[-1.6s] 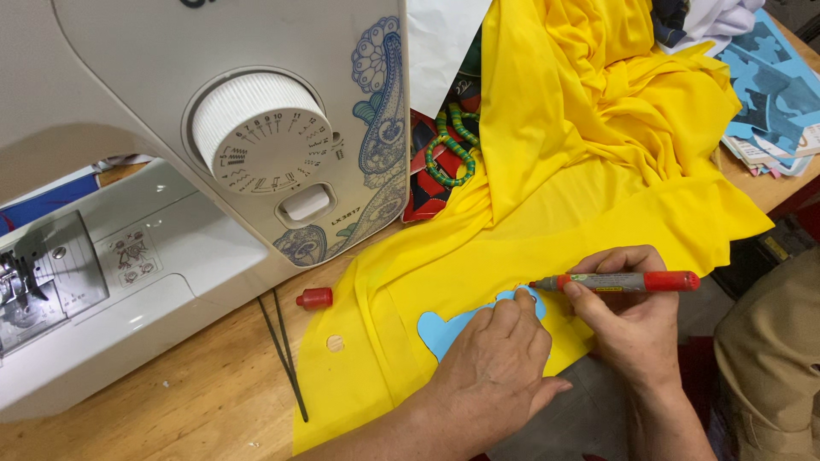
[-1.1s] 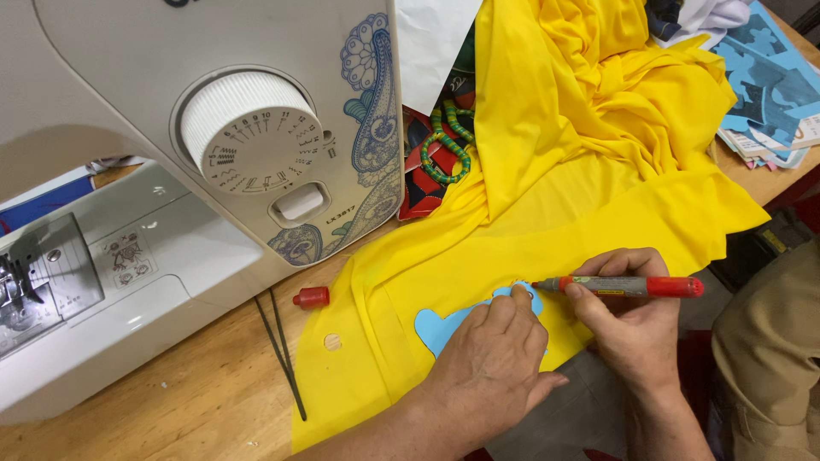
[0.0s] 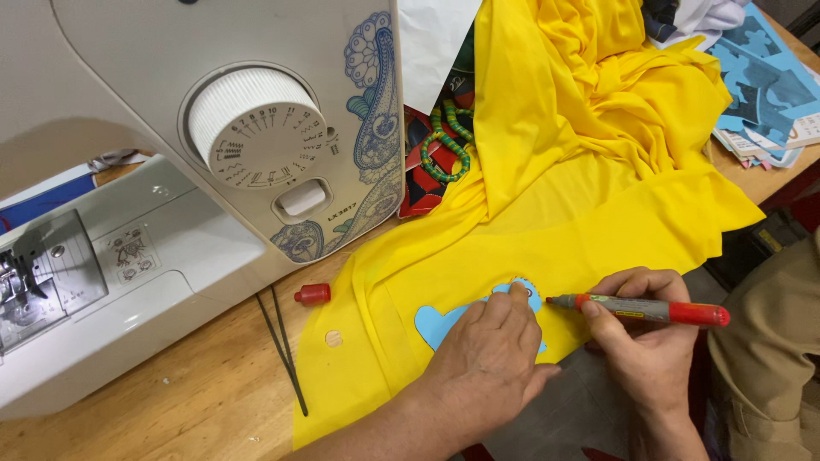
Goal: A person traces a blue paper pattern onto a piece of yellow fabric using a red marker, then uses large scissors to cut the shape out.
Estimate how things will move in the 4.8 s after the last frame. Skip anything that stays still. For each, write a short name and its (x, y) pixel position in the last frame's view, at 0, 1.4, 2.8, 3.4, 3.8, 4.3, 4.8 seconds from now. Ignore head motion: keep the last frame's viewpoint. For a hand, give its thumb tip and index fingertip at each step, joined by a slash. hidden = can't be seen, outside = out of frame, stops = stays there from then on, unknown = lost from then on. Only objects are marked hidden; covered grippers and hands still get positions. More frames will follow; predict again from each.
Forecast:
red marker with gray barrel: (638, 309) (622, 326) (633, 318) (621, 334) (617, 331) (625, 323) (631, 316)
left hand: (556, 371)/(532, 313) (489, 339)/(515, 328) (486, 337)/(523, 312) (490, 335)/(517, 318) (487, 337)/(517, 317) (485, 336)/(519, 308) (484, 340)/(518, 304)
right hand: (587, 303)/(629, 300) (576, 323)/(614, 316) (587, 310)/(629, 307) (574, 331)/(612, 324) (569, 327)/(606, 321) (578, 324)/(619, 313) (586, 318)/(624, 307)

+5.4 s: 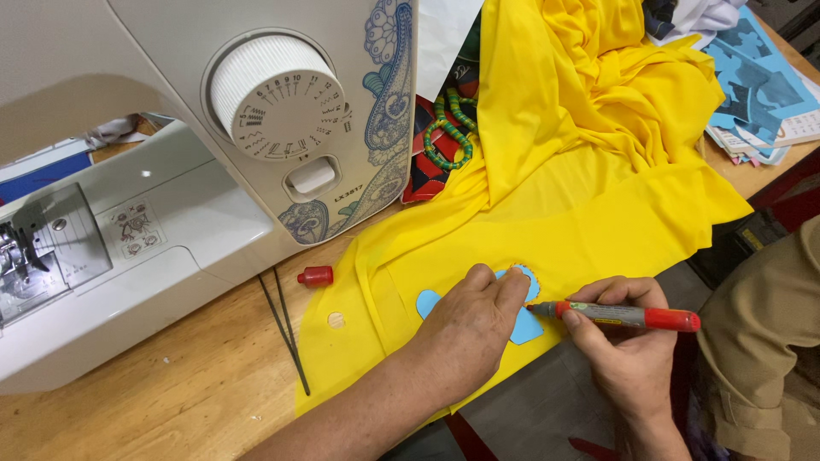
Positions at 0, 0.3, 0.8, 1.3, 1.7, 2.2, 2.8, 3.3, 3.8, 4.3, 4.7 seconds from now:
red marker with gray barrel: (614, 315) (616, 317) (625, 328) (633, 337) (636, 350) (613, 356) (620, 348) (632, 343) (642, 341) (638, 340) (649, 342)
left hand: (483, 321)/(515, 299) (491, 320)/(517, 291) (501, 323)/(520, 291) (518, 334)/(523, 284) (515, 333)/(522, 285) (516, 332)/(521, 282) (518, 330)/(523, 282) (518, 333)/(522, 281) (472, 319)/(517, 290) (505, 320)/(514, 285) (503, 317)/(512, 286)
right hand: (570, 313)/(610, 305) (569, 315)/(610, 306) (579, 324)/(619, 320) (588, 332)/(627, 326) (587, 345)/(628, 340) (572, 363)/(613, 346) (579, 353)/(618, 338) (589, 346)/(630, 333) (599, 340)/(644, 330) (594, 342)/(636, 328) (603, 337)/(650, 331)

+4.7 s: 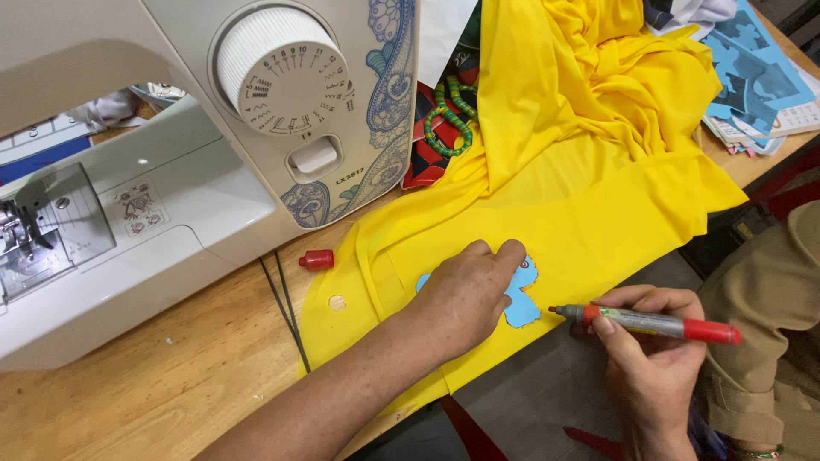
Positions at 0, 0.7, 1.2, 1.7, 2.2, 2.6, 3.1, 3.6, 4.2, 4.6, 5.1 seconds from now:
red marker with gray barrel: (646, 323) (574, 323) (568, 321) (574, 326) (583, 335) (594, 343) (579, 333) (594, 338) (587, 343) (604, 343) (600, 319)
left hand: (502, 300)/(512, 270) (480, 282)/(510, 261) (483, 280)/(508, 259) (489, 280)/(508, 261) (490, 289)/(503, 261) (492, 289)/(504, 262) (491, 289)/(504, 262) (490, 289)/(503, 262) (491, 289)/(504, 263) (491, 290)/(505, 263) (476, 281)/(508, 262)
right hand: (601, 318)/(647, 311) (532, 317)/(563, 310) (529, 317)/(556, 306) (532, 319)/(561, 314) (538, 328)/(569, 325) (547, 337)/(577, 337) (536, 328)/(566, 325) (550, 331)/(581, 328) (542, 336)/(573, 336) (560, 337)/(588, 337) (558, 313)/(591, 305)

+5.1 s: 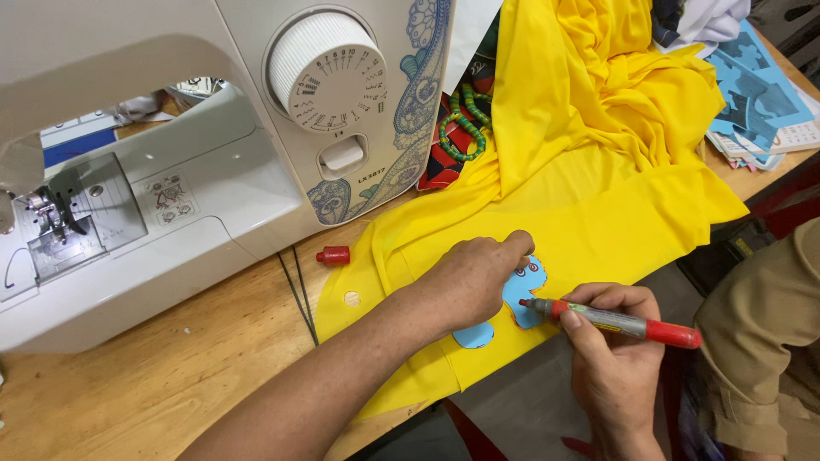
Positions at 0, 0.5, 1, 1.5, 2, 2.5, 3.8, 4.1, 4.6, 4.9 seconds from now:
red marker with gray barrel: (610, 320) (567, 322) (553, 323) (571, 318) (590, 318) (571, 323) (557, 330) (570, 331) (557, 331) (574, 333)
left hand: (488, 282)/(519, 264) (489, 290)/(522, 260) (454, 307)/(524, 254) (448, 301)/(527, 256) (451, 306)/(530, 252) (453, 306)/(528, 252) (463, 313)/(529, 252) (456, 313)/(530, 252) (484, 327)/(532, 261) (480, 328)/(531, 257)
right hand: (569, 314)/(601, 307) (525, 325)/(552, 314) (514, 330)/(538, 315) (533, 319)/(557, 309) (549, 314)/(578, 305) (532, 322)/(561, 311) (517, 326)/(545, 320) (529, 326)/(557, 322) (516, 331)/(541, 324) (530, 330)/(559, 328)

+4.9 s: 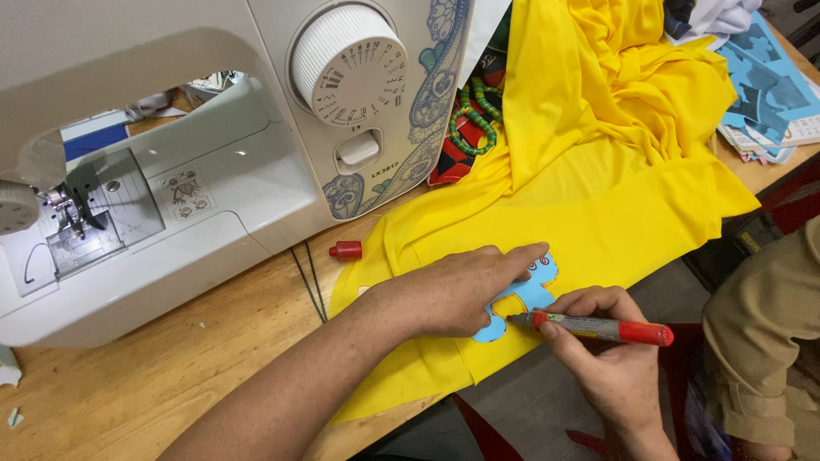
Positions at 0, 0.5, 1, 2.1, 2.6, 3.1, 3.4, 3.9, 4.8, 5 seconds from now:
red marker with gray barrel: (589, 327) (585, 330) (575, 326) (585, 352) (581, 352) (595, 341) (561, 356) (559, 358) (586, 347) (552, 347)
left hand: (495, 322)/(546, 251) (485, 316)/(544, 257) (488, 318)/(543, 259) (486, 319)/(542, 260) (486, 326)/(544, 260) (484, 324)/(542, 254) (475, 313)/(541, 252) (476, 323)/(541, 256) (470, 312)/(541, 254) (474, 308)/(537, 253)
right hand: (544, 324)/(574, 322) (540, 327)/(570, 327) (535, 324)/(563, 318) (539, 349)/(566, 346) (540, 352)/(564, 349) (552, 338)/(580, 335) (518, 357)/(544, 349) (515, 360)/(539, 353) (541, 347)/(571, 339) (509, 343)/(539, 339)

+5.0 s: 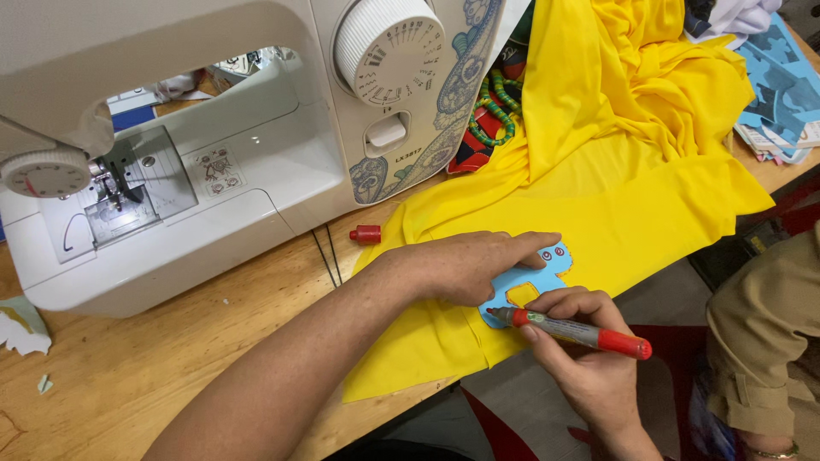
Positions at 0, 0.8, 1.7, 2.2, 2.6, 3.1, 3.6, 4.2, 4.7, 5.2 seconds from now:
red marker with gray barrel: (569, 330) (563, 340) (594, 326) (631, 317) (654, 277) (604, 272) (615, 255) (524, 252) stops
left hand: (490, 293)/(554, 241) (484, 289)/(556, 240) (488, 289)/(556, 248) (494, 296)/(559, 253) (514, 312)/(558, 272) (546, 331)/(557, 286) (597, 356)/(561, 299) stops
right hand: (526, 326)/(555, 323) (519, 337)/(545, 334) (552, 330)/(581, 320) (593, 322)/(598, 300) (626, 280)/(624, 249) (575, 281)/(576, 255) (587, 263)/(575, 232) (514, 276)/(506, 262) (512, 271)/(504, 258) (507, 269)/(501, 256)

